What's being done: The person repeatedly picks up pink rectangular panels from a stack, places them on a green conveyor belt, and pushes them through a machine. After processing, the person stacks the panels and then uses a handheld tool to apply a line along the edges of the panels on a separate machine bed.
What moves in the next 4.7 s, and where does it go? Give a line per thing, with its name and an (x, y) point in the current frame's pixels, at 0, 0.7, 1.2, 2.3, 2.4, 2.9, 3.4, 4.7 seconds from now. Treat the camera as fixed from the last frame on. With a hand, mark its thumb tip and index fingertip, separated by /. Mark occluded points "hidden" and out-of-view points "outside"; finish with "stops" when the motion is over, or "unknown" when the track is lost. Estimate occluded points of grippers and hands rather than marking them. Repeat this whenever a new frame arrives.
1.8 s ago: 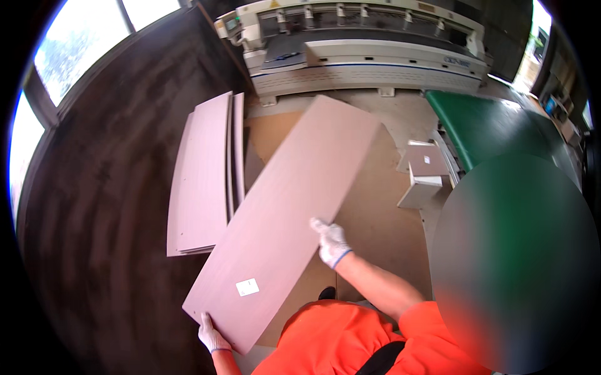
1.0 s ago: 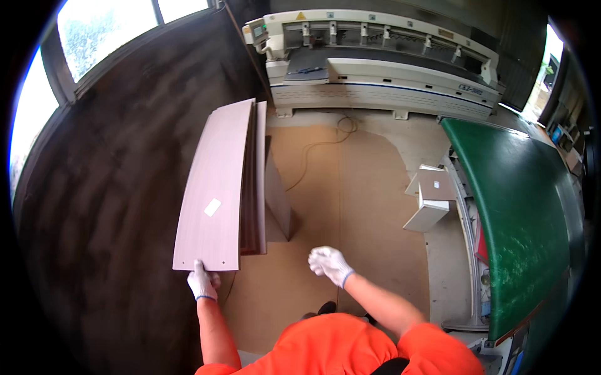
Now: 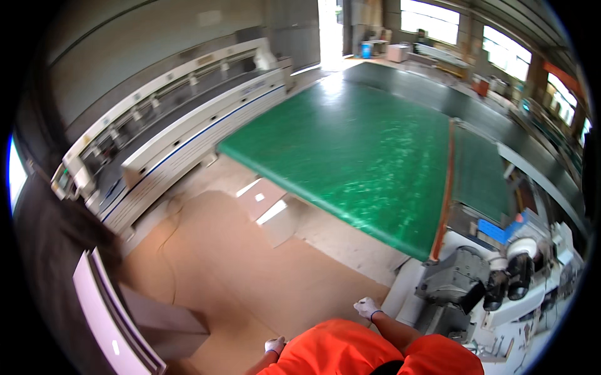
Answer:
long pink panel with white label: hidden (485, 206) (485, 206) (462, 207) (460, 208) (445, 200) (417, 203) (169, 285)
left hand: (276, 333)/(278, 336) (326, 203)/(319, 192) (413, 208)/(414, 188) (459, 210)/(458, 189) (458, 210)/(457, 189) (435, 197)/(435, 176) (378, 200)/(374, 181) outside
right hand: (354, 305)/(357, 309) (431, 240)/(441, 243) (435, 242)/(438, 252) (428, 240)/(436, 251) (428, 240)/(436, 251) (431, 238)/(437, 250) (370, 247)/(365, 253) (224, 327)/(221, 327)

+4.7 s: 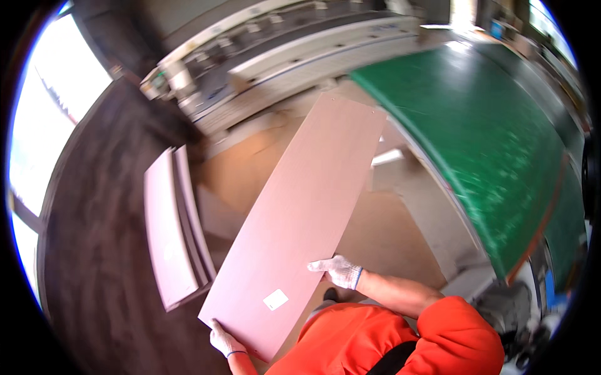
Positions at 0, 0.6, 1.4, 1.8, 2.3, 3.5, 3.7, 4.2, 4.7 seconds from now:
long pink panel with white label: (296, 220) (141, 279) (142, 232) (167, 219) stops
long pink panel with white label: hidden hidden hidden hidden hidden (556, 249) (556, 249) (553, 241) (550, 234)
left hand: (209, 319)/(222, 322) (210, 364)/(214, 358) (184, 293)/(185, 301) (203, 299)/(207, 306) (325, 268)/(323, 265) (494, 164)/(493, 151) (518, 203)/(523, 187) unknown
right hand: (310, 265)/(305, 263) (207, 290)/(212, 286) (323, 275)/(320, 278) (360, 263)/(357, 263) (480, 261)/(485, 259) (514, 268)/(510, 280) (514, 267)/(510, 279) (514, 236)/(525, 241) (524, 233)/(537, 239)

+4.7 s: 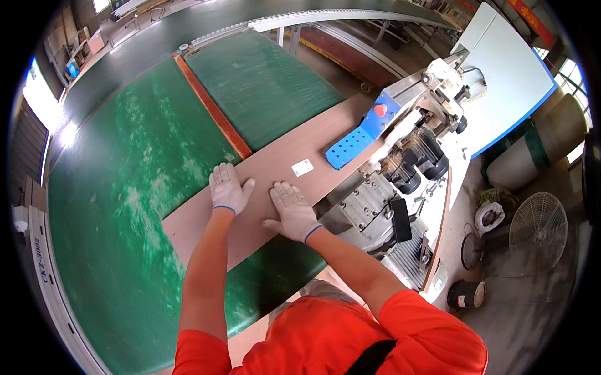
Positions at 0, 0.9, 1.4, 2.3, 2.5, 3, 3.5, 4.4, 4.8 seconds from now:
long pink panel with white label: (277, 176) (248, 243) (236, 289) (250, 357) outside outside outside hidden hidden
left hand: (252, 181)/(228, 163) (226, 228)/(207, 216) (300, 265)/(285, 241) outside/(303, 370) outside outside outside outside outside
right hand: (267, 222)/(276, 188) (331, 190)/(349, 166) (351, 266)/(351, 265) (332, 350)/(331, 343) (305, 351)/(303, 344) outside outside outside (319, 374)/(322, 374)

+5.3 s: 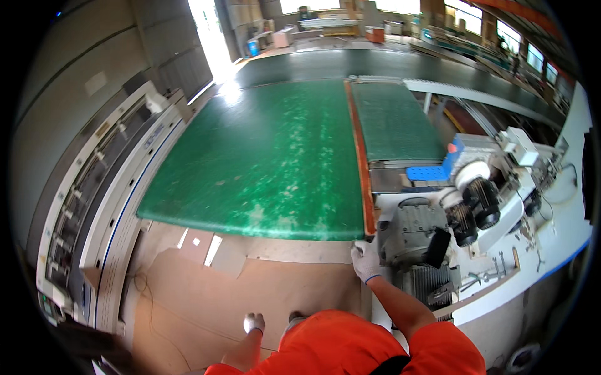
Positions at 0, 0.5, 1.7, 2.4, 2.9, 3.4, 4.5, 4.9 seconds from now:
left hand: (258, 314)/(254, 315) (288, 214)/(275, 203) (315, 165)/(310, 156) (322, 167)/(318, 159) stops
right hand: (354, 249)/(358, 244) (370, 213)/(376, 222) stops

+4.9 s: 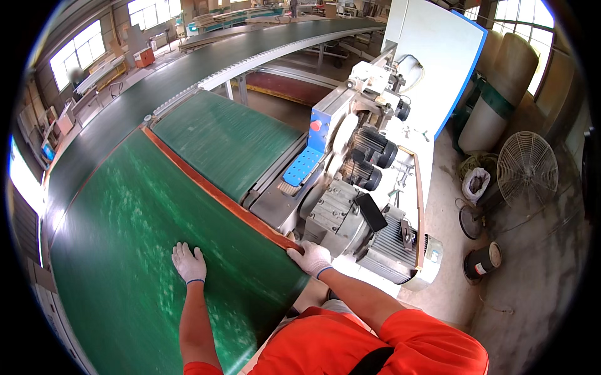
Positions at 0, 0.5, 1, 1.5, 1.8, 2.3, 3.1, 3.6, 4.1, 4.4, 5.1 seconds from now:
left hand: (195, 250)/(184, 244) (195, 250)/(184, 245) (195, 250)/(184, 245) (195, 251)/(184, 245) (191, 245)/(180, 240) (170, 221)/(160, 219) (258, 316)/(239, 312) outside unknown
right hand: (289, 251)/(301, 248) (289, 251)/(300, 248) (289, 251)/(301, 249) (289, 251)/(301, 250) (292, 252)/(306, 254) (295, 255)/(306, 253) (296, 242)/(303, 241) (304, 335)/(308, 333) outside outside unknown

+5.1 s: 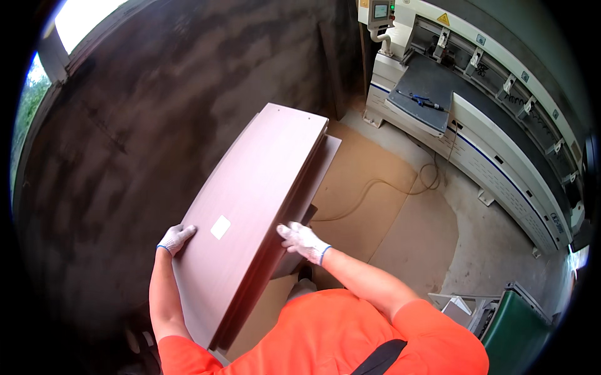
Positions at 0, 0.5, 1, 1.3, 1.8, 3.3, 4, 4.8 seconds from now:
long pink panel with white label: (241, 211) (250, 202) (247, 203) (253, 199) (261, 182) (328, 92) stops
left hand: (192, 228)/(190, 232) (213, 208)/(212, 207) (222, 207)/(215, 206) (220, 202)/(217, 202) (247, 174)/(237, 155) (379, 24)/(373, 11) stops
right hand: (278, 228)/(285, 229) (257, 223)/(263, 224) (274, 225)/(276, 224) (272, 222)/(273, 224) (333, 199)/(329, 204) (455, 148)/(458, 150) (439, 120)/(438, 123) (437, 120)/(436, 124)

